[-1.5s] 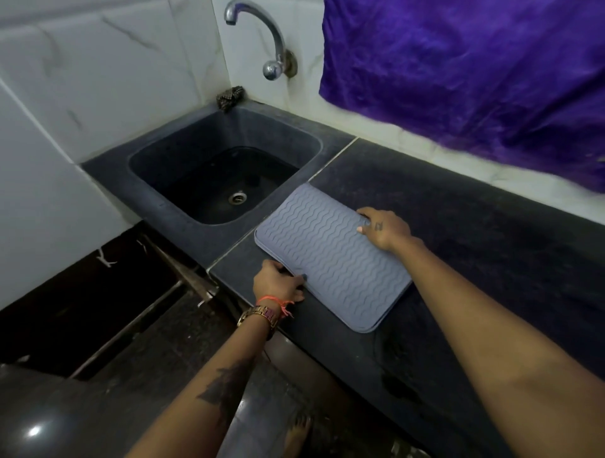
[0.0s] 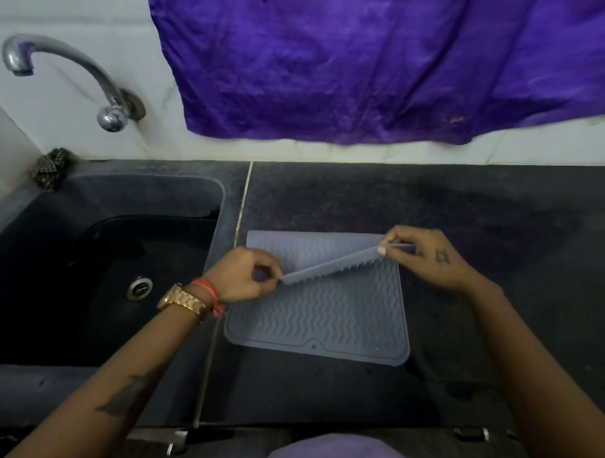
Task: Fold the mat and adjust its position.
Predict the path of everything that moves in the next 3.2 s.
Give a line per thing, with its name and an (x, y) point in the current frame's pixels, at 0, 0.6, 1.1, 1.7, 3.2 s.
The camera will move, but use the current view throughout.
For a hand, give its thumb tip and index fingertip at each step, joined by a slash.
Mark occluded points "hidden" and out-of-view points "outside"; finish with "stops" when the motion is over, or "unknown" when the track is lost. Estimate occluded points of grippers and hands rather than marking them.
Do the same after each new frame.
gray wavy-ribbed silicone mat: (320, 288) (323, 255) (323, 259) (312, 258) (309, 257)
left hand: (276, 282)/(283, 279) (282, 167)/(282, 162) (269, 191)/(266, 194) (254, 190)/(246, 193) (238, 286)/(229, 288)
right hand: (381, 251)/(380, 255) (370, 171)/(371, 168) (379, 197)/(386, 192) (362, 189)/(366, 185) (377, 305)/(388, 283)

